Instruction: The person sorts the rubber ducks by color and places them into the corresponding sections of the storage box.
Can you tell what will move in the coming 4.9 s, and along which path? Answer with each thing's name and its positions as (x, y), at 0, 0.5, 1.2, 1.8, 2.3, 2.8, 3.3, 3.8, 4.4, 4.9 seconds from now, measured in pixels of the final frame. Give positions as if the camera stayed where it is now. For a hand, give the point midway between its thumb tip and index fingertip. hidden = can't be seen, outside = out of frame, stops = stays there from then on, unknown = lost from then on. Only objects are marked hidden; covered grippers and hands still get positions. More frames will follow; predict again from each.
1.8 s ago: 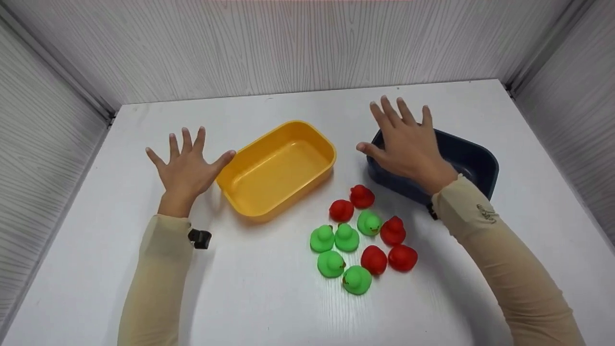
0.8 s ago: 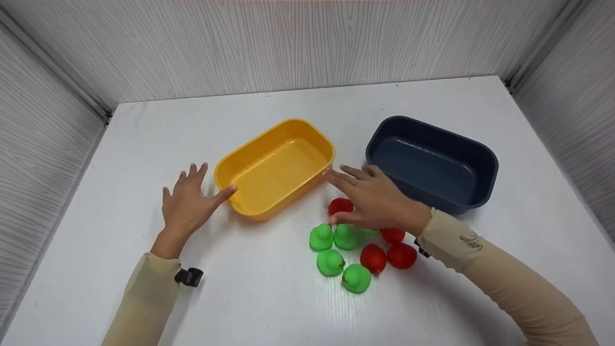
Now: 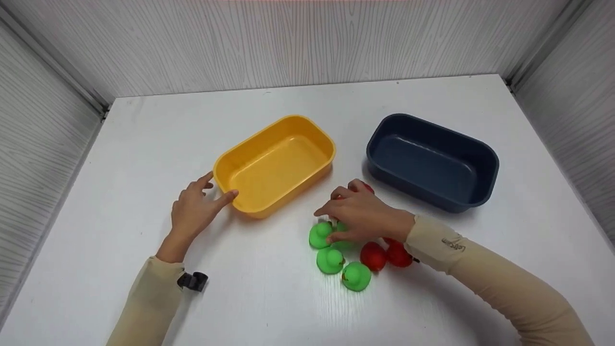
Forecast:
green rubber duck: (320, 235) (321, 235) (313, 223) (302, 190) (282, 173) (263, 176) (267, 187) (266, 192) stops
right hand: (318, 224) (321, 224) (313, 213) (304, 183) (284, 166) (266, 169) (267, 180) (267, 184) (262, 185) (264, 176)

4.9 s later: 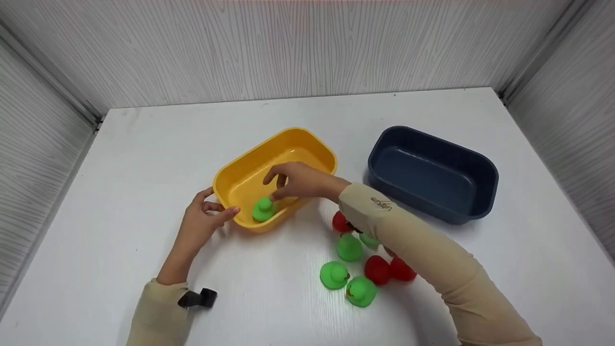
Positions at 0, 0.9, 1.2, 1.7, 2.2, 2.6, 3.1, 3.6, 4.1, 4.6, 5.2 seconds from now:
green rubber duck: (334, 275) (334, 275) (334, 275) (334, 275) (334, 275) (333, 275) (332, 269) (334, 247) (323, 229) (304, 201) (298, 178)
right hand: (265, 189) (298, 223) (317, 234) (336, 263) (338, 269) (335, 270) (335, 266) (338, 246) (327, 225) (307, 197) (300, 174)

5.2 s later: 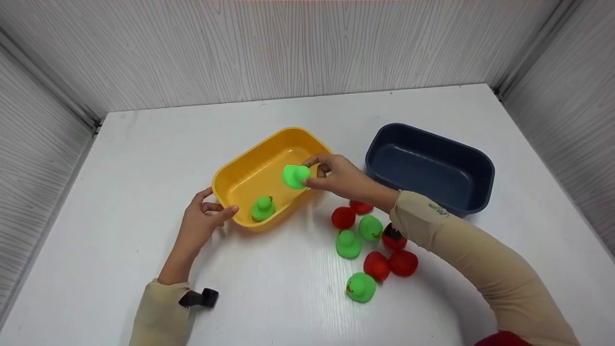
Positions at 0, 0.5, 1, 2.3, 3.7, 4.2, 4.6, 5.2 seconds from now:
green rubber duck: (296, 176) (281, 176) (285, 180) (287, 189) stops
right hand: (299, 172) (284, 173) (287, 175) (289, 166) (343, 239) (353, 265) (354, 277) (354, 281)

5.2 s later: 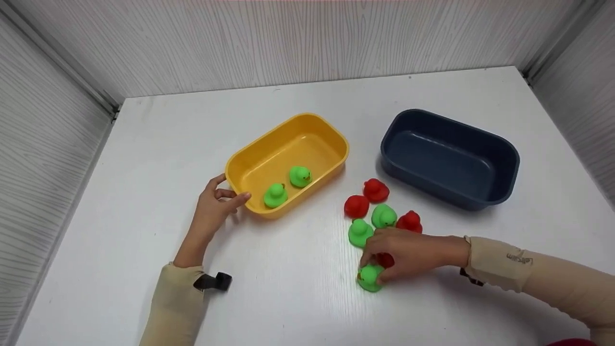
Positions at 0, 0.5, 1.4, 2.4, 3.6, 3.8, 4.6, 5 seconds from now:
green rubber duck: (370, 277) (361, 256) (328, 198) (319, 155) (319, 161) stops
right hand: (366, 270) (359, 248) (329, 191) (318, 147) (316, 152) (317, 150) (327, 167) (336, 196)

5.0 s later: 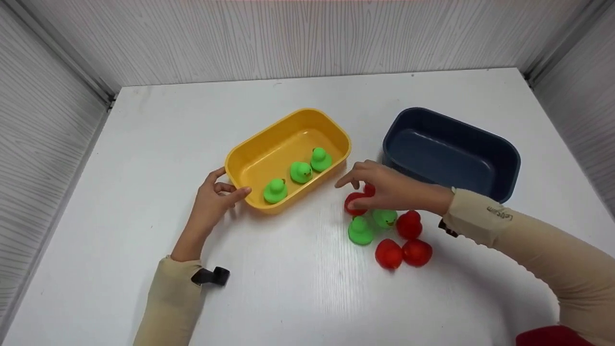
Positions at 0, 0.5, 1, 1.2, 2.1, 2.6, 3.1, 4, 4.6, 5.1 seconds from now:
green rubber duck: (360, 231) (360, 231) (360, 231) (359, 230) (355, 200) (336, 179) (307, 156) (264, 129) (264, 128) (267, 146)
right hand: (338, 193) (354, 215) (356, 222) (355, 222) (352, 190) (334, 169) (306, 144) (265, 119) (263, 119) (265, 136)

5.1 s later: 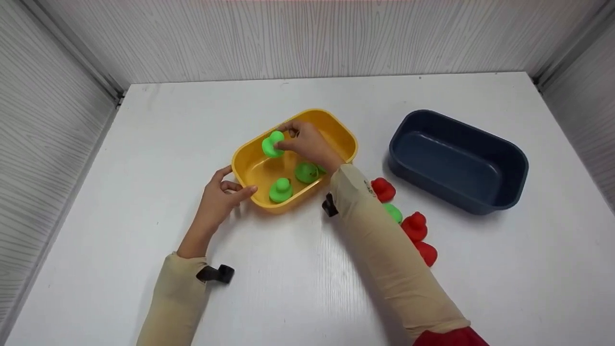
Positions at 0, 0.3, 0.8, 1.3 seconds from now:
right hand: (272, 135) (274, 143) (271, 144) (277, 113)

